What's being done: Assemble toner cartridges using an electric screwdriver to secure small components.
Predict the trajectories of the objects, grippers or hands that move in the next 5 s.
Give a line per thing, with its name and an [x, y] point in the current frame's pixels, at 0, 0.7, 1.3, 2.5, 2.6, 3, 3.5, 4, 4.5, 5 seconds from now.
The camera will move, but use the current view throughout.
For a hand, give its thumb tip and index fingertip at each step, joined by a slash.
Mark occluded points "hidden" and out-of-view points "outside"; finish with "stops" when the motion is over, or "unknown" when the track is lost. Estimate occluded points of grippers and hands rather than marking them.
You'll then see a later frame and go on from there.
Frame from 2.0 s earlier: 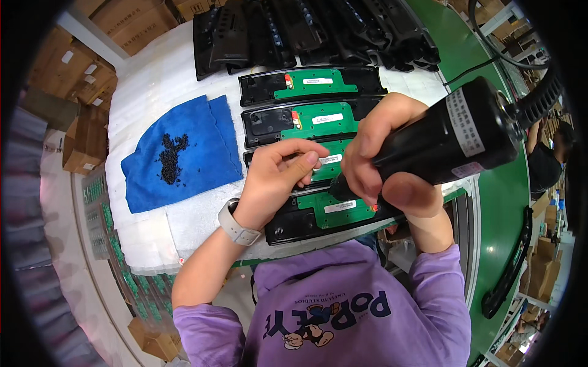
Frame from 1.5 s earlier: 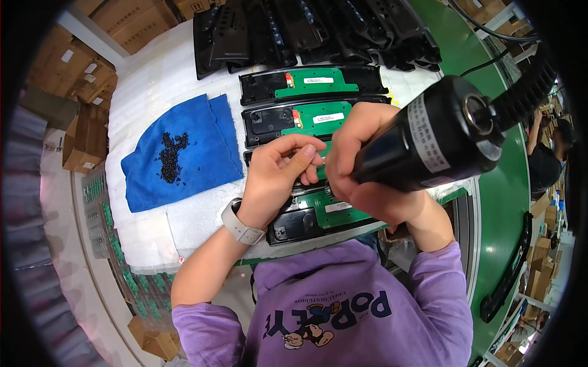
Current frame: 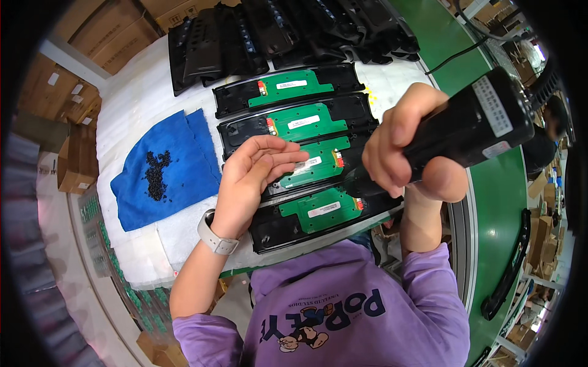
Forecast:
black electric screwdriver: [434, 139] [414, 128] [446, 143] [445, 175] [442, 173] [432, 171] [428, 192] [426, 156] [419, 157] [416, 157]
left hand: [271, 150]/[286, 143] [275, 148]/[286, 158] [284, 159]/[288, 154] [287, 162]/[298, 159] [275, 158]/[292, 154] [272, 147]/[287, 148] [290, 158]/[289, 157] [300, 178]/[295, 177] [300, 182]/[298, 182] [289, 157]/[294, 154]
right hand: [443, 170]/[402, 115] [361, 170]/[367, 138] [487, 177]/[447, 119] [476, 193]/[438, 143] [452, 200]/[420, 147] [423, 200]/[405, 146] [376, 224]/[386, 175] [510, 162]/[478, 112] [504, 160]/[470, 114] [476, 145]/[424, 105]

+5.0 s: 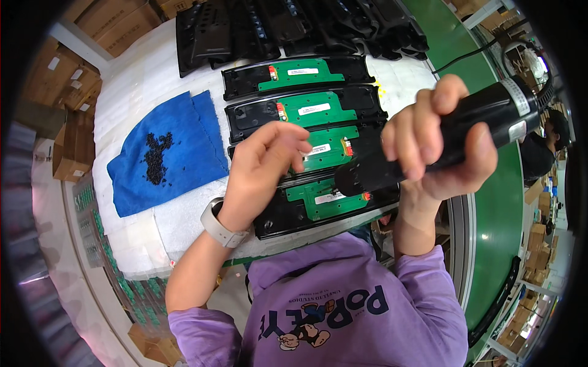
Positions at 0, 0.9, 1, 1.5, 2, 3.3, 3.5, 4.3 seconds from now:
black electric screwdriver: [436, 142] [407, 193] [414, 190] [416, 135] [449, 141] [473, 148] [476, 146] [475, 143]
left hand: [301, 142]/[305, 140] [275, 125]/[286, 124] [272, 122]/[288, 125] [281, 128]/[310, 130] [306, 162]/[309, 162] [295, 143]/[306, 146] [293, 140]/[303, 146] [299, 156]/[303, 151]
right hand: [491, 134]/[446, 93] [328, 249]/[345, 188] [344, 252]/[352, 187] [482, 154]/[437, 100] [520, 152]/[497, 97] [475, 159]/[455, 123] [463, 158]/[450, 128] [449, 164]/[436, 137]

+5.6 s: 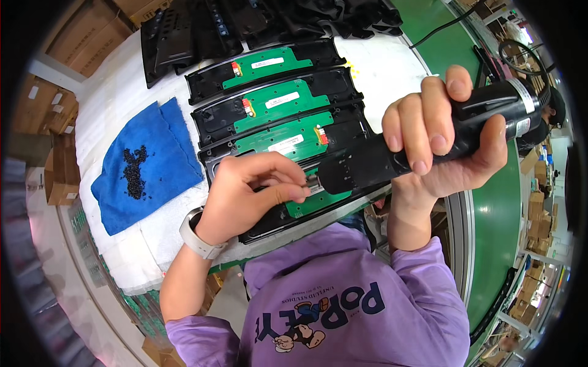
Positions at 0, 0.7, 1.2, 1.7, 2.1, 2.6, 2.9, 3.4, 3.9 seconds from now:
black electric screwdriver: [432, 138] [440, 185] [440, 199] [468, 191] [464, 169] [456, 170] [444, 146] [423, 133] [415, 145]
left hand: [298, 190]/[300, 179] [305, 212]/[311, 183] [304, 209]/[310, 188] [253, 174]/[253, 168] [137, 171]/[131, 173] [128, 156]/[129, 158] [157, 150]/[168, 146] [258, 180]/[264, 170] [266, 189]/[268, 178]
right hand: [506, 133]/[461, 83] [444, 241]/[438, 170] [414, 250]/[419, 193] [487, 255]/[491, 176] [473, 211]/[470, 144] [470, 217]/[465, 147] [504, 179]/[473, 107] [527, 156]/[491, 78] [511, 159]/[464, 86]

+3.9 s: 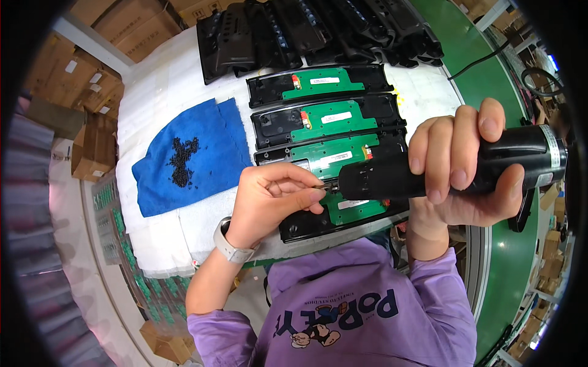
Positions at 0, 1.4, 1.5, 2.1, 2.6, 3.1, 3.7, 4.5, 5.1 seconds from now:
black electric screwdriver: [452, 167] [408, 220] [434, 187] [433, 156] [428, 156] [378, 178] [370, 194] [414, 140] [441, 172]
left hand: [316, 195]/[318, 185] [314, 182]/[319, 171] [307, 178]/[313, 165] [307, 190]/[313, 178] [313, 196]/[313, 174] [302, 177]/[306, 168] [293, 169]/[295, 160] [304, 186]/[304, 175] [331, 219]/[331, 173]
right hand: [519, 182]/[490, 127] [413, 281]/[398, 215] [502, 213]/[463, 155] [521, 149]/[487, 94] [518, 137]/[478, 83] [372, 215]/[349, 145] [312, 262]/[309, 188] [509, 118]/[463, 74] [507, 168]/[463, 136]

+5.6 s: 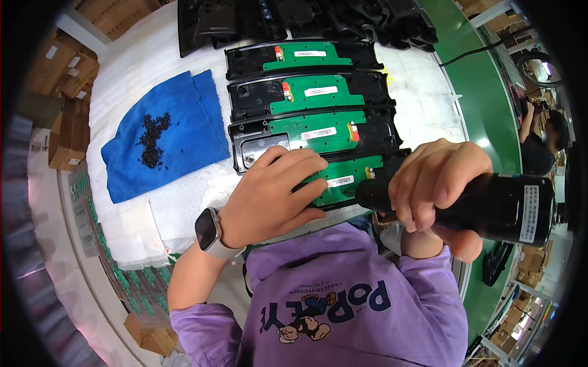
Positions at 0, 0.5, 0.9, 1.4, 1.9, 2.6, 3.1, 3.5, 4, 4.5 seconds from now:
black electric screwdriver: [455, 202] [450, 217] [504, 161] [447, 106] [441, 109] stops
black plastic panel with green circuit board: [336, 183] [336, 183] [334, 182] [339, 137] [334, 135] [324, 148] [309, 147] stops
black plastic panel with green circuit board: [311, 93] [311, 93] [311, 93] [311, 93] [311, 93] [311, 93] [292, 92] [278, 93] [326, 65] [305, 82]
black plastic panel with green circuit board: [304, 57] [304, 57] [304, 57] [304, 57] [302, 59] [310, 81] [302, 109] [317, 126] [341, 99] [311, 66]
left hand: [318, 216]/[324, 185] [319, 218]/[323, 191] [310, 215]/[321, 184] [285, 137]/[282, 123] [294, 152]/[281, 111] [297, 165]/[277, 128] [344, 260]/[359, 228] [348, 232]/[359, 208] stops
right hand: [469, 271]/[452, 192] [426, 285]/[423, 224] [541, 184]/[518, 132] [435, 103]/[448, 87] [325, 68]/[325, 39] [340, 88]/[335, 60] [333, 112]/[321, 82] [329, 137]/[314, 95] [365, 119]/[354, 81] [348, 94]/[329, 50]

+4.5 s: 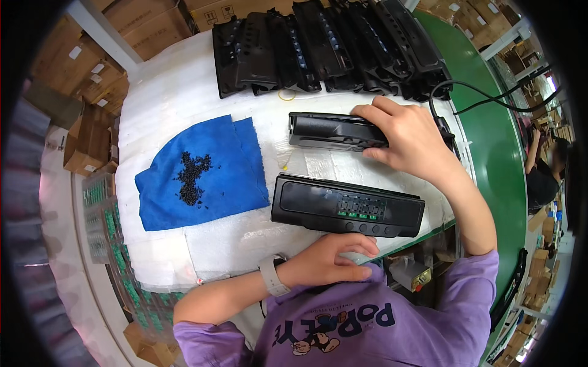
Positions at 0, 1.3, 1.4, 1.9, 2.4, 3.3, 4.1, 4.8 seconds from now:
black plastic panel with green circuit board: [348, 206] [343, 215] [341, 218] [345, 238] [371, 194] [516, 191] [484, 169] [484, 169]
black plastic panel with green circuit board: [345, 124] [321, 185] [320, 187] [325, 206] [324, 201] hidden hidden hidden
left hand: [367, 273]/[377, 254] [367, 277]/[373, 268] [368, 282]/[368, 279] [368, 286]/[369, 278] [369, 287]/[376, 271] [309, 169]/[312, 162] [300, 175]/[308, 175] [305, 188]/[313, 184]
right hand: [376, 152]/[363, 112] [380, 243]/[366, 193] [379, 244]/[365, 196] [383, 255]/[354, 206] [401, 244]/[374, 189] [529, 197]/[523, 188] [482, 129]/[489, 119] [389, 136]/[389, 123]

